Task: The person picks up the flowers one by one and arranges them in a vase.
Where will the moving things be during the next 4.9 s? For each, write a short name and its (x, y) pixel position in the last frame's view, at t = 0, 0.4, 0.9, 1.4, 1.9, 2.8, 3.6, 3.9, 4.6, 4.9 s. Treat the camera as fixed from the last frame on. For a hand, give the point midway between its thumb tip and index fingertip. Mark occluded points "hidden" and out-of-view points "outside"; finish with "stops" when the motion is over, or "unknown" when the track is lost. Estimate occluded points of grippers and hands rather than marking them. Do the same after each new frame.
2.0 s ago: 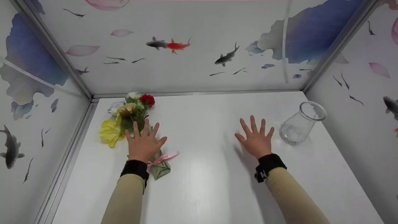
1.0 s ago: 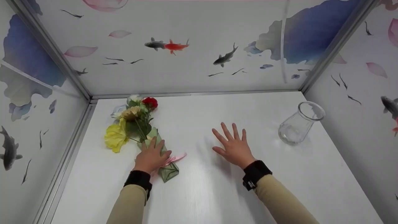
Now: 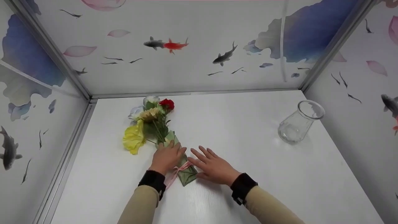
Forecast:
bunch of artificial flowers: (149, 123) (153, 123) (156, 123) (156, 122) (156, 122) (167, 115) stops
green wrapping paper: (178, 159) (182, 159) (183, 159) (183, 158) (183, 156) (188, 149) stops
pink ribbon: (182, 167) (184, 170) (184, 170) (183, 171) (184, 169) (188, 161) (193, 159) stops
left hand: (186, 149) (190, 151) (191, 151) (189, 149) (185, 148) (179, 150) (190, 158) (191, 158) (188, 148) (188, 150)
right hand: (196, 167) (196, 171) (195, 174) (195, 173) (195, 172) (201, 165) (207, 157) (212, 157) (214, 157) (213, 160)

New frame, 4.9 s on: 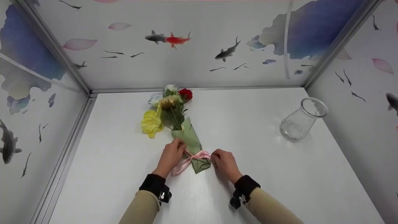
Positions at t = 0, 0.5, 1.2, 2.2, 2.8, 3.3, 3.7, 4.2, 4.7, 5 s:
left hand: (189, 146) (188, 151) (181, 152) (168, 152) (160, 153) (152, 155) (149, 156) (148, 154) (148, 154) (168, 146)
right hand: (214, 157) (215, 159) (219, 159) (226, 158) (230, 157) (234, 156) (235, 156) (240, 155) (246, 153) (248, 153)

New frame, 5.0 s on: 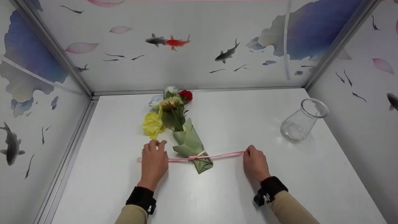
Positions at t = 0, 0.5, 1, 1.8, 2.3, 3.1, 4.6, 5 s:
pink ribbon: (195, 158) (197, 158) (200, 159) (204, 159) (204, 159) (204, 159) (200, 158) (200, 158)
left hand: (168, 147) (196, 157) stops
right hand: (248, 154) (252, 153) (258, 152) (269, 152) (264, 145) (219, 152) (206, 158) (206, 159)

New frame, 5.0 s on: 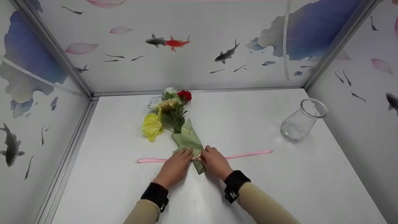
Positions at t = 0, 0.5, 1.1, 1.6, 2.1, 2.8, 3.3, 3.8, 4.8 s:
pink ribbon: (200, 159) (199, 158) (199, 158) (200, 159) (201, 160) (205, 161) (211, 161) (216, 165) (216, 165)
right hand: (206, 159) (204, 160) (203, 156) (204, 157) (209, 162) (211, 160) (229, 155) (243, 151) (238, 143)

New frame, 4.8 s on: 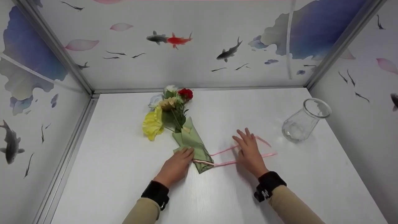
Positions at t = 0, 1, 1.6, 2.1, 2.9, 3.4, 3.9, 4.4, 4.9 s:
pink ribbon: (216, 164) (213, 167) (210, 171) (211, 172) (205, 179) (209, 183) stops
right hand: (240, 143) (217, 168) (216, 173) (218, 174) (210, 179) (210, 169) (209, 169) (210, 168) (213, 166)

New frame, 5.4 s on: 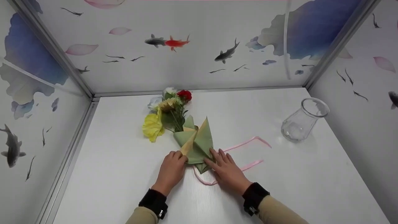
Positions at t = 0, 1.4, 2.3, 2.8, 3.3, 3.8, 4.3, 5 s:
left hand: (189, 161) (182, 168) (166, 179) (155, 183) (160, 188) (173, 166) (179, 168) (180, 167)
right hand: (213, 165) (221, 162) (221, 162) unknown

